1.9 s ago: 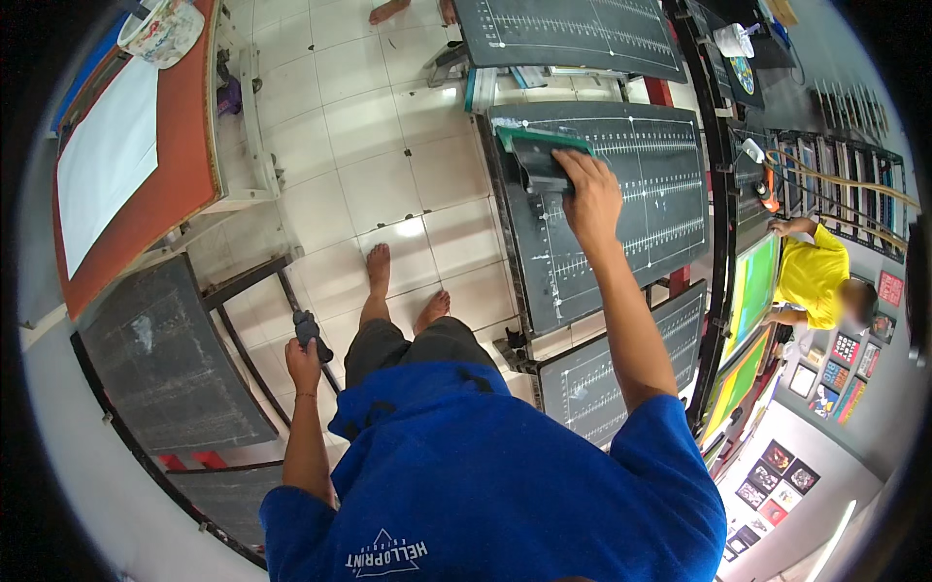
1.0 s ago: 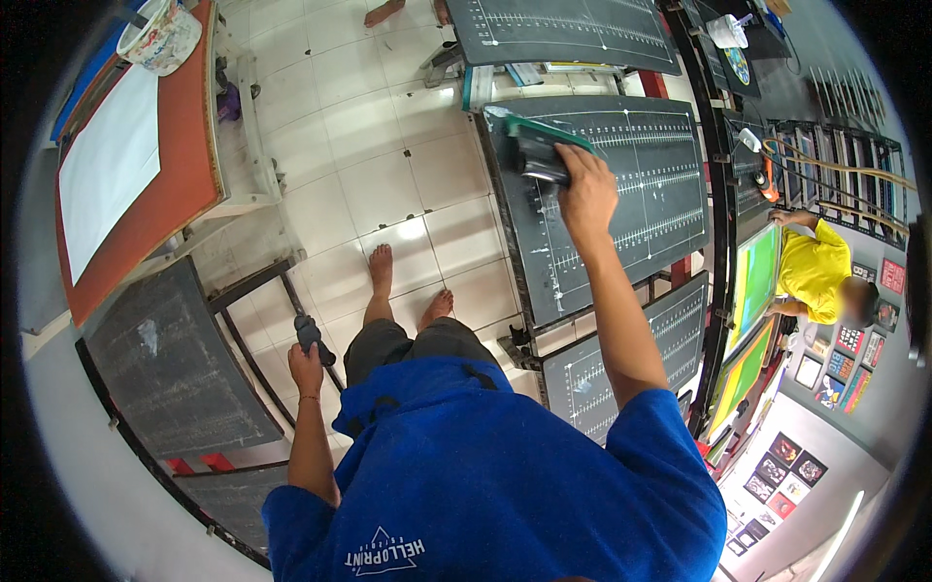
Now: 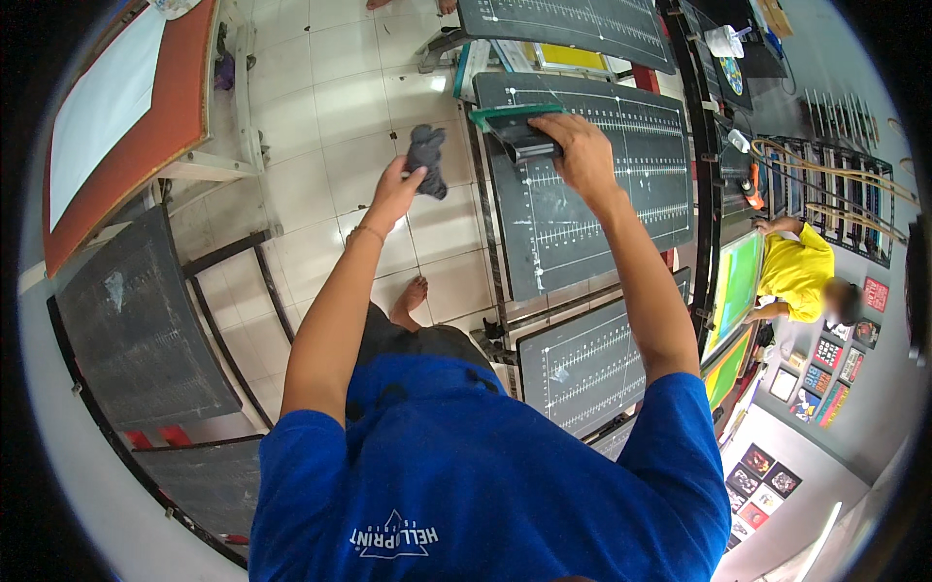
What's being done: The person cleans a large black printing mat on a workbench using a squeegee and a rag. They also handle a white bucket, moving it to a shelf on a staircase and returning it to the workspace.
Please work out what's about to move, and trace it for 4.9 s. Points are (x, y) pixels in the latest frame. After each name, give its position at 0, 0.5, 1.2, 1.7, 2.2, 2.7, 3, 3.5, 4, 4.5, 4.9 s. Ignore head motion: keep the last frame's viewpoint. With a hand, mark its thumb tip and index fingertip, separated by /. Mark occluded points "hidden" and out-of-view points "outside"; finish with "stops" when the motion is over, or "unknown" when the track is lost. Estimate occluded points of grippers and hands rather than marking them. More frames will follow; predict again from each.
black squeegee with green blade: (521, 131) (552, 289) (543, 328) (611, 329) (605, 365) (594, 342) (580, 336) (590, 381) (586, 412) (597, 416) (602, 390)
dark gray rag: (427, 159) (484, 253) (500, 290) (462, 301) (456, 111) (458, 101) (472, 124) (506, 283) (508, 279) hidden hidden
left hand: (425, 169)/(419, 165) (478, 263)/(480, 253) (507, 305)/(518, 292) (450, 302)/(461, 292) (442, 125)/(443, 103) (456, 91)/(455, 80) (470, 112)/(473, 101) (502, 295)/(508, 280) (515, 311)/(517, 303) (618, 270)/(619, 268) (580, 288)/(583, 290)
right hand: (561, 151)/(537, 121) (578, 313)/(565, 285) (564, 353)/(558, 329) (624, 355)/(627, 332) (612, 395)/(620, 371) (603, 371)/(608, 352) (590, 361)/(594, 344) (586, 402)/(598, 386) (572, 432)/(592, 420) (576, 435)/(601, 424) (581, 408)/(607, 398)

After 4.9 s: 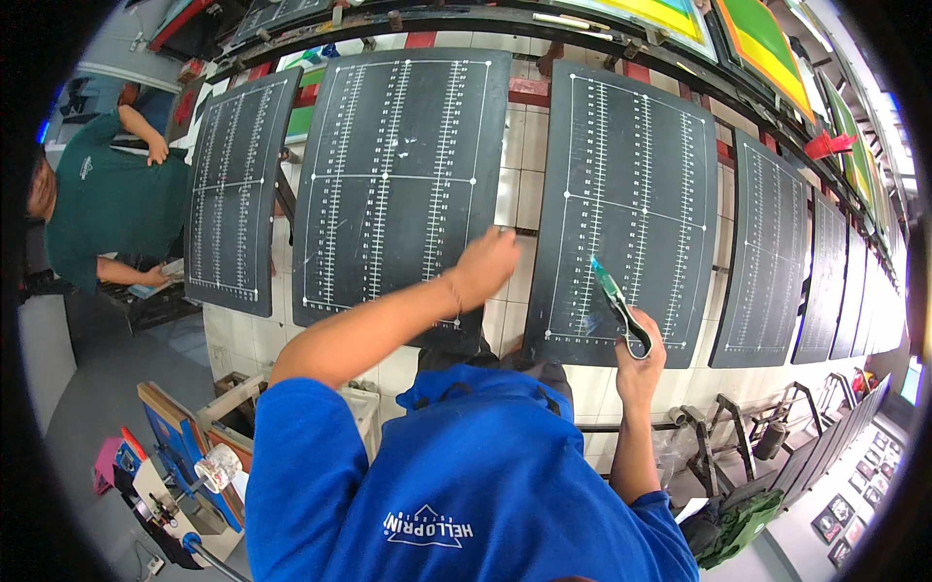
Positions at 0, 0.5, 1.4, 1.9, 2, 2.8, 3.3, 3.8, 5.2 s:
black squeegee with green blade: (619, 308) (640, 347) (625, 357) (512, 254) (503, 183) (316, 283) (463, 61) (433, 201) (454, 168)
dark gray rag: hidden hidden hidden (350, 416) (341, 406) (330, 346) (326, 384) (337, 368) (328, 362)
left hand: (503, 267)/(507, 263) (526, 83)/(525, 84) (445, 387)/(441, 381) (343, 420)/(337, 415) (337, 409)/(332, 405) (321, 342)/(321, 339) (318, 383)/(317, 378) (329, 367)/(328, 362) (320, 359)/(319, 355)
right hand: (620, 345)/(630, 311) (630, 385)/(645, 355) (623, 393)/(631, 368) (534, 289)/(537, 268) (517, 216)/(525, 199) (345, 301)/(332, 269) (493, 69)/(482, 51) (470, 232)/(460, 200) (484, 203)/(470, 172)

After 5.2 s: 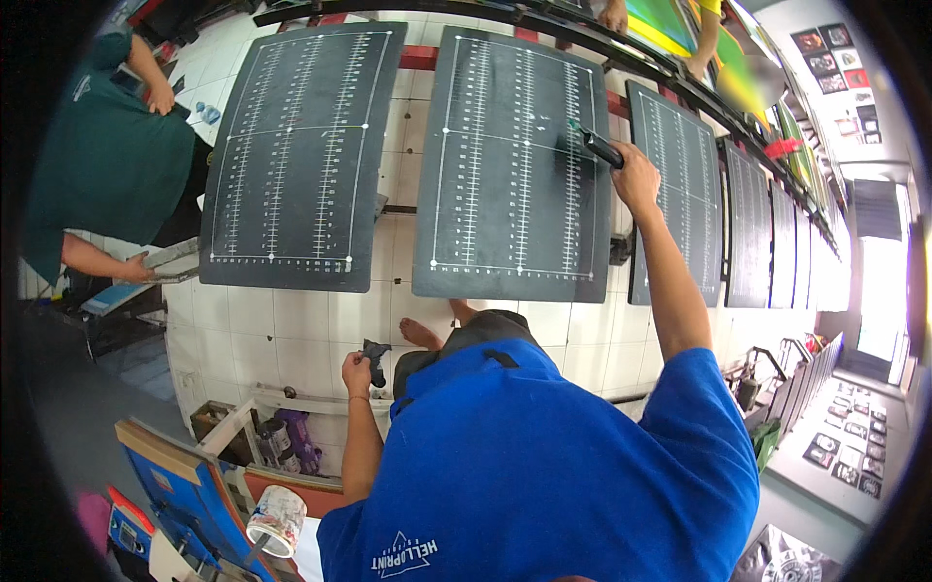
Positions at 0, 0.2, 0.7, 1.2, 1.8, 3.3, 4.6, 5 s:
black squeegee with green blade: (594, 144) (579, 246) (522, 252) (317, 174) (316, 177) hidden (325, 188) (325, 188)
dark gray rag: (374, 359) (370, 363) (375, 332) (365, 379) (351, 408) (326, 515) (230, 231) (228, 223)
white paint-stained bucket: (277, 521) (277, 521) (277, 521) (277, 521) (277, 521) (275, 514) (225, 187) (219, 176)
long black spatula: (256, 547) (256, 547) (256, 547) (256, 547) (256, 547) (255, 529) (231, 155) (225, 156)
left hand: (365, 357)/(362, 353) (362, 361)/(359, 357) (365, 332)/(360, 328) (359, 385)/(350, 381) (353, 419)/(342, 419) (336, 525)/(325, 522) (217, 238)/(217, 223) (215, 224)/(220, 213)
right hand: (619, 173)/(609, 149) (609, 274)/(599, 250) (544, 291)/(539, 264) (343, 176)/(315, 169) (310, 242)/(280, 236) (250, 528)/(249, 525) (220, 145)/(219, 145) (226, 142)/(235, 134)

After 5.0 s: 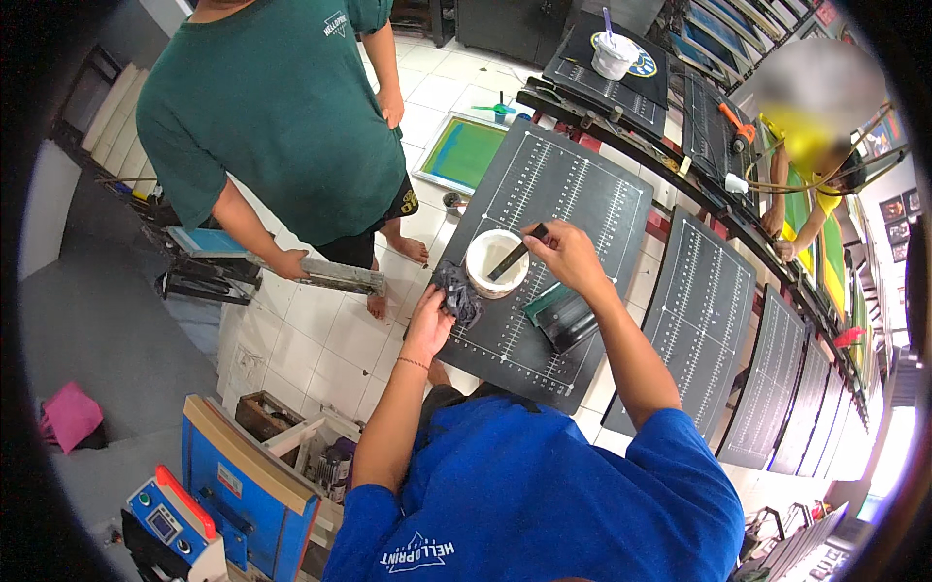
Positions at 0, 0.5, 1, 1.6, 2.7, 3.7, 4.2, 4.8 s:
dark gray rag: (457, 294) (416, 326) (393, 338) (390, 348) (380, 354) (376, 353) (374, 354) (364, 359)
long black spatula: (517, 252) (504, 272) (589, 238) (602, 240) (567, 249) (609, 242) (506, 278) (600, 225)
left hand: (443, 288)/(450, 279) (400, 322)/(409, 309) (379, 335)/(386, 320) (376, 345)/(385, 333) (365, 353)/(373, 340) (362, 355)/(368, 346) (359, 356)/(363, 348) (350, 362)/(354, 352)
right hand: (532, 243)/(534, 236) (515, 262)/(513, 254) (648, 243)/(638, 243) (627, 289)/(624, 275) (620, 240)/(609, 243) (667, 258)/(660, 263) (516, 276)/(518, 272) (654, 230)/(649, 234)

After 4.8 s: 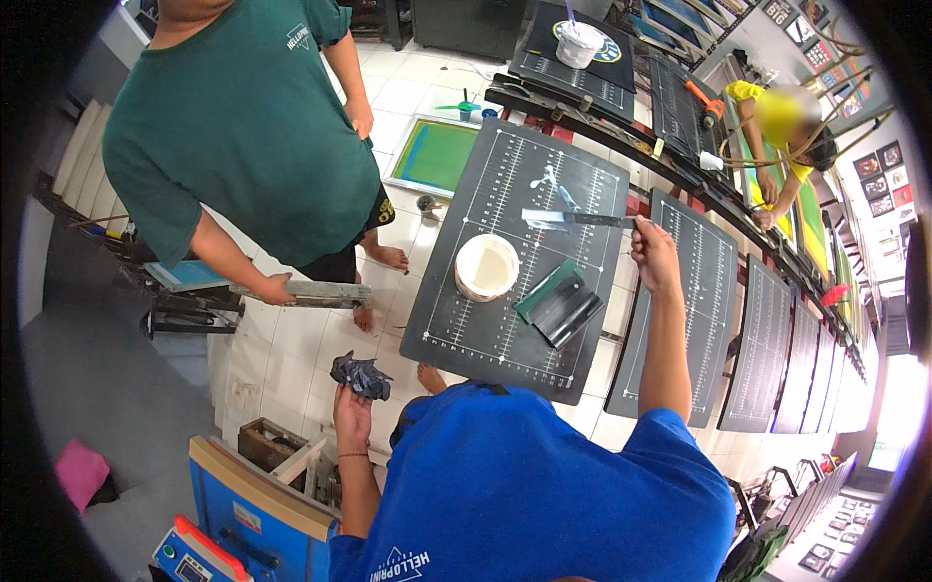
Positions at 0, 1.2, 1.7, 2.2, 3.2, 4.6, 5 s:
dark gray rag: (361, 377) (374, 352) (366, 355) (366, 360) (368, 346) hidden hidden
long black spatula: (582, 218) (501, 270) (562, 248) (609, 209) hidden (593, 237) (591, 261)
left hand: (348, 381)/(350, 371) (361, 357)/(361, 349) (352, 362)/(353, 354) (352, 366)/(353, 358) (355, 349)/(360, 338) (371, 308)/(386, 299) (403, 302)/(417, 299)
right hand: (636, 218)/(632, 223) (520, 269)/(521, 262) (617, 246)/(610, 247) (622, 242)/(620, 231) (515, 275)/(523, 272) (594, 277)/(592, 268) (591, 317)/(591, 303)

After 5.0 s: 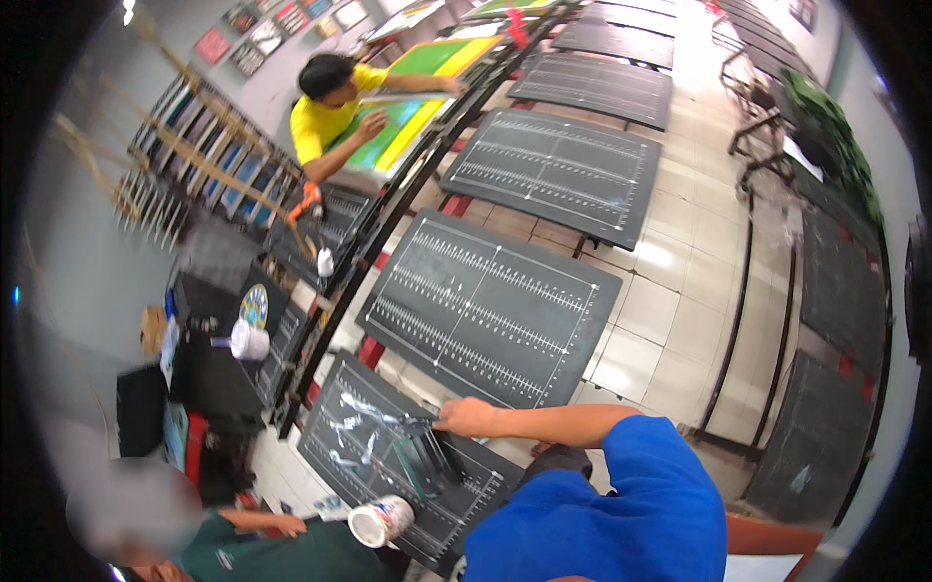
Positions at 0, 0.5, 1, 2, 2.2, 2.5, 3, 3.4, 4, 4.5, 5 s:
dark gray rag: hidden outside outside outside outside outside outside outside outside (427, 561) (420, 552)
white paint-stained bucket: (380, 521) (380, 521) (380, 521) (380, 521) (380, 521) (380, 521) (380, 521) (380, 521) (378, 521) (361, 523) (346, 545)
long black spatula: (399, 422) (420, 411) (347, 487) (367, 532) (369, 524) (350, 415) (358, 374) (347, 393) stops
left hand: (390, 573)/(395, 562) outside outside outside outside outside outside outside outside/(427, 581) (436, 569)/(429, 562) (440, 558)/(411, 569)
right hand: (450, 432)/(439, 427) (442, 377)/(449, 380) (353, 442)/(357, 444) (407, 502)/(395, 505) (413, 485)/(398, 489) (379, 380)/(377, 380) (384, 354)/(390, 355) (394, 402)/(396, 388) (421, 512)/(365, 483) (398, 520)/(364, 491) (398, 541)/(365, 518)

